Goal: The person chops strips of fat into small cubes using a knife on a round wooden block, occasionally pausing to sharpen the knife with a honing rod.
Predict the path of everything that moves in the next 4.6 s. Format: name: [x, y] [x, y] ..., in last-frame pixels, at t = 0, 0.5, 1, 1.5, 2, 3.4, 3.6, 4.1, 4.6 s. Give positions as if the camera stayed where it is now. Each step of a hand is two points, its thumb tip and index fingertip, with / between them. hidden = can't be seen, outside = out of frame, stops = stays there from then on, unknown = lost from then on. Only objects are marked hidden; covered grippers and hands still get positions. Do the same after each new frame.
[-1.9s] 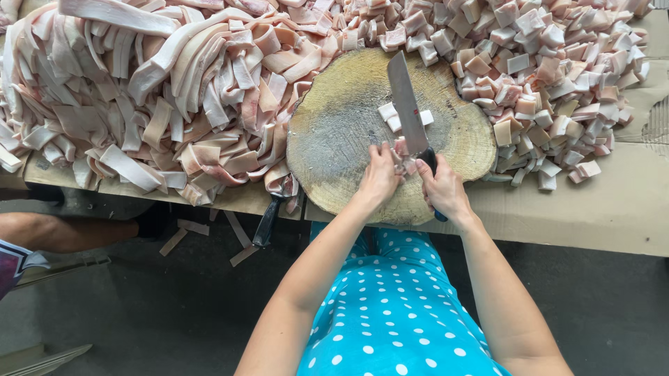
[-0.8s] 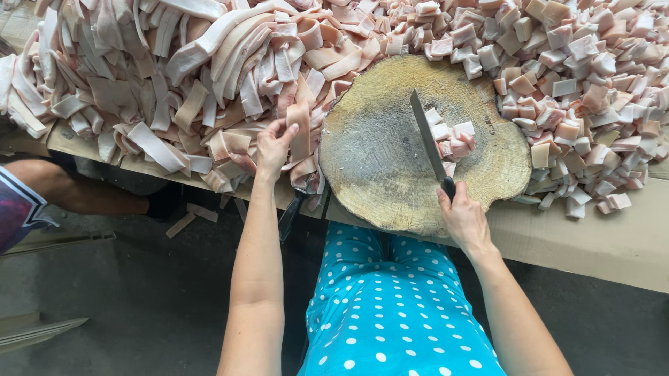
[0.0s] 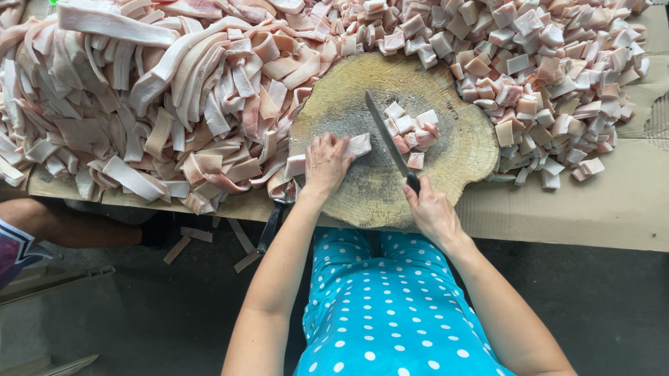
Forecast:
black-handled knife: [393, 147] [379, 164] [376, 168] [346, 123] [377, 121] [372, 177] [361, 159] [342, 125] [387, 138]
long pale fat strip: [328, 156] [327, 164] [324, 164] [326, 166] [324, 163] [321, 168] [321, 171] [319, 167] [321, 166]
left hand: [354, 160]/[348, 140] [357, 155]/[351, 136] [350, 148]/[351, 146] [354, 152]/[355, 144] [358, 152]/[354, 136] [344, 155]/[342, 152] [347, 161]/[346, 155] [351, 157]/[348, 143] [326, 183]/[310, 150]
right hand: [404, 185]/[418, 185] [395, 204]/[410, 199] [393, 208]/[408, 203] [362, 156]/[376, 151] [394, 159]/[408, 157] [388, 214]/[404, 209] [380, 196]/[393, 190] [361, 161]/[376, 157] [404, 181]/[414, 177]

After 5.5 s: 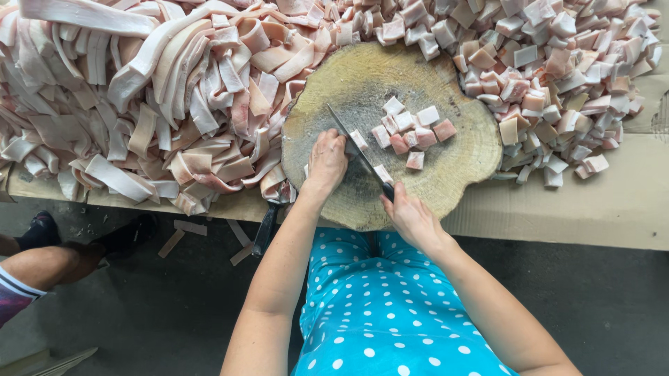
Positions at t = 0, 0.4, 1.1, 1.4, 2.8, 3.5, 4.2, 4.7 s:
black-handled knife: [362, 157] [341, 120] [369, 148] [352, 138] [355, 153] [374, 124] [371, 169] [356, 157]
right hand: [383, 198]/[398, 191] [361, 159]/[375, 154] [387, 186]/[404, 182] [371, 174]/[387, 169] [376, 193]/[391, 186] [385, 155]/[390, 166] [392, 211]/[407, 206] [375, 195]/[390, 191]

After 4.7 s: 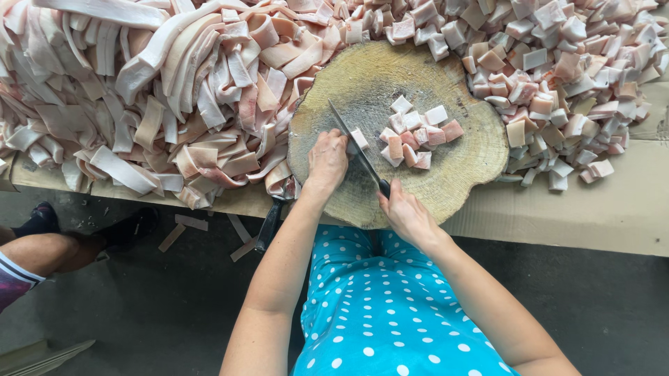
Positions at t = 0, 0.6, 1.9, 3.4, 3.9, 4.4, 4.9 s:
black-handled knife: [362, 156] [366, 132] [343, 142] [350, 153] [380, 138] [379, 144] [371, 159]
short pink fat strip: hidden hidden hidden [249, 99] [331, 125] [348, 134] [343, 138]
left hand: [348, 154]/[346, 143] [347, 156]/[345, 129] [341, 157]/[339, 150] [246, 107]/[241, 95] [317, 123]/[328, 114] [353, 141]/[346, 126] [342, 136]/[341, 137]
right hand: [380, 194]/[395, 190] [380, 163]/[389, 162] [363, 179]/[377, 175] [368, 186]/[383, 185] [394, 176]/[408, 173] [394, 183]/[408, 182] [387, 201]/[403, 196]

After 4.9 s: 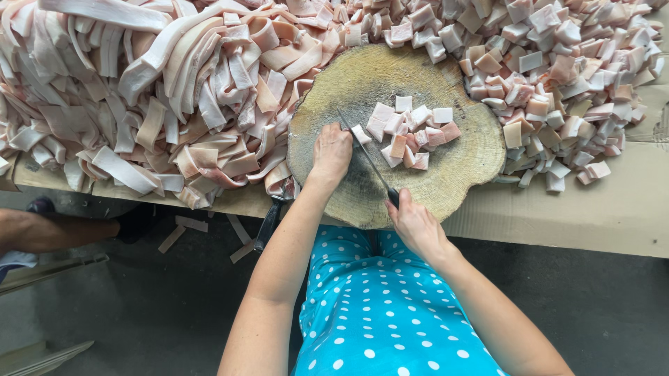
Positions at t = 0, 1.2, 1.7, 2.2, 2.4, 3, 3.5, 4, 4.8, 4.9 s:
black-handled knife: [371, 163] [393, 110] [358, 174] [329, 129] [325, 119] [391, 140] [357, 154] [389, 142] [389, 136] [388, 136]
short pink fat strip: [344, 142] [339, 142] [329, 146] [329, 144] [329, 141] [318, 135] hidden hidden hidden hidden
left hand: [343, 140]/[341, 141] [317, 140]/[311, 115] [327, 148]/[328, 147] [327, 150]/[335, 144] [332, 150]/[333, 144] [315, 129]/[319, 126] [287, 113]/[281, 98] [263, 88]/[266, 82] [279, 100]/[284, 80] [279, 90]/[278, 83]
right hand: [387, 205]/[403, 200] [401, 156]/[416, 137] [377, 216]/[393, 212] [347, 163]/[361, 159] [343, 155]/[359, 151] [401, 171]/[403, 170] [374, 189]/[385, 190] [403, 181]/[418, 174] [400, 174]/[415, 165] [400, 175]/[415, 166]

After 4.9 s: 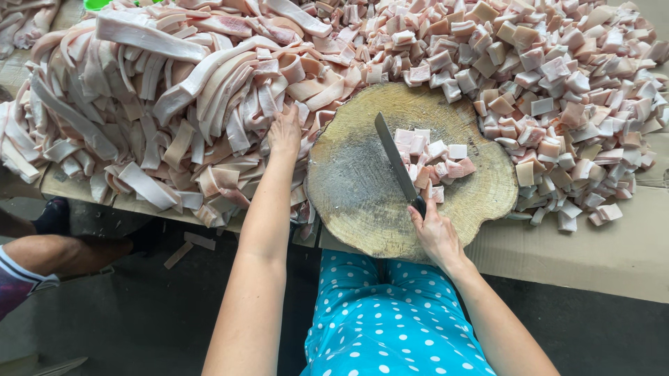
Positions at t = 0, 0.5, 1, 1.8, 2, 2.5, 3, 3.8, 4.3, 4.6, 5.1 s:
black-handled knife: [399, 169] [399, 170] [399, 177] [385, 195] [384, 191] [358, 145] [388, 171] [361, 171] [364, 167] [380, 191] [375, 194]
red-streaked white fat strip: hidden [270, 87] [346, 163] [346, 174] [347, 176] [339, 174] [349, 172] [348, 173] [339, 172] [336, 172] [334, 177]
left hand: [295, 119]/[294, 113] [286, 80]/[283, 73] [312, 156]/[306, 151] [359, 170]/[358, 163] [357, 170]/[358, 167] [360, 174]/[362, 166] [350, 183]/[347, 165] [349, 174]/[353, 172] [350, 175]/[350, 163] [345, 175]/[346, 163] [328, 192]/[319, 163]
right hand: [410, 208]/[425, 199] [410, 210]/[425, 202] [410, 212]/[422, 215] [400, 237]/[415, 237] [398, 235]/[414, 232] [373, 181]/[388, 177] [400, 212]/[416, 210] [378, 209]/[393, 204] [380, 202]/[395, 199] [398, 229]/[413, 226] [392, 236]/[400, 233]

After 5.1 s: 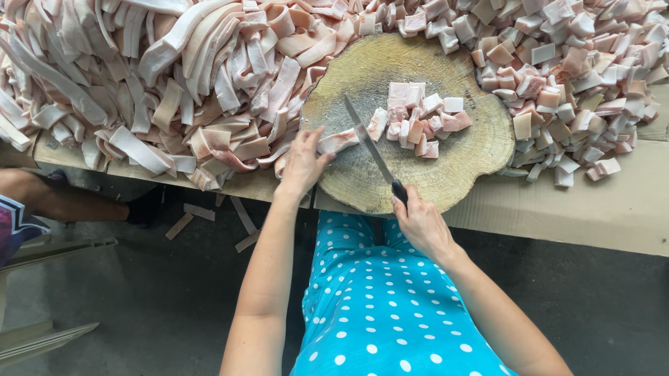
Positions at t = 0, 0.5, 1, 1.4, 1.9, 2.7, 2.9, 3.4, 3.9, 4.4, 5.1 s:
black-handled knife: [377, 157] [364, 178] [329, 119] [375, 142] [362, 172] [328, 132] [345, 141] [419, 116] [382, 131] [414, 128] [390, 128]
small bunch of fat cubes: [420, 118] [420, 118] [420, 118] [420, 118] [420, 118] [420, 118] [420, 118] [445, 103] stops
left hand: [330, 157]/[320, 128] [331, 144]/[333, 143] [336, 146]/[338, 145] [337, 169]/[326, 132] [333, 153]/[328, 135] [334, 156]/[332, 146] [337, 157]/[331, 138] [410, 120]/[404, 91] [279, 123]/[267, 120] [281, 121]/[276, 122] [270, 105]/[274, 105]
right hand: [395, 199]/[403, 196] [385, 215]/[399, 210] [350, 159]/[364, 153] [390, 178]/[394, 179] [384, 214]/[399, 208] [348, 168]/[362, 163] [365, 176]/[378, 172] [433, 155]/[447, 150] [398, 169]/[410, 168] [424, 169]/[437, 165] [403, 167]/[419, 163]

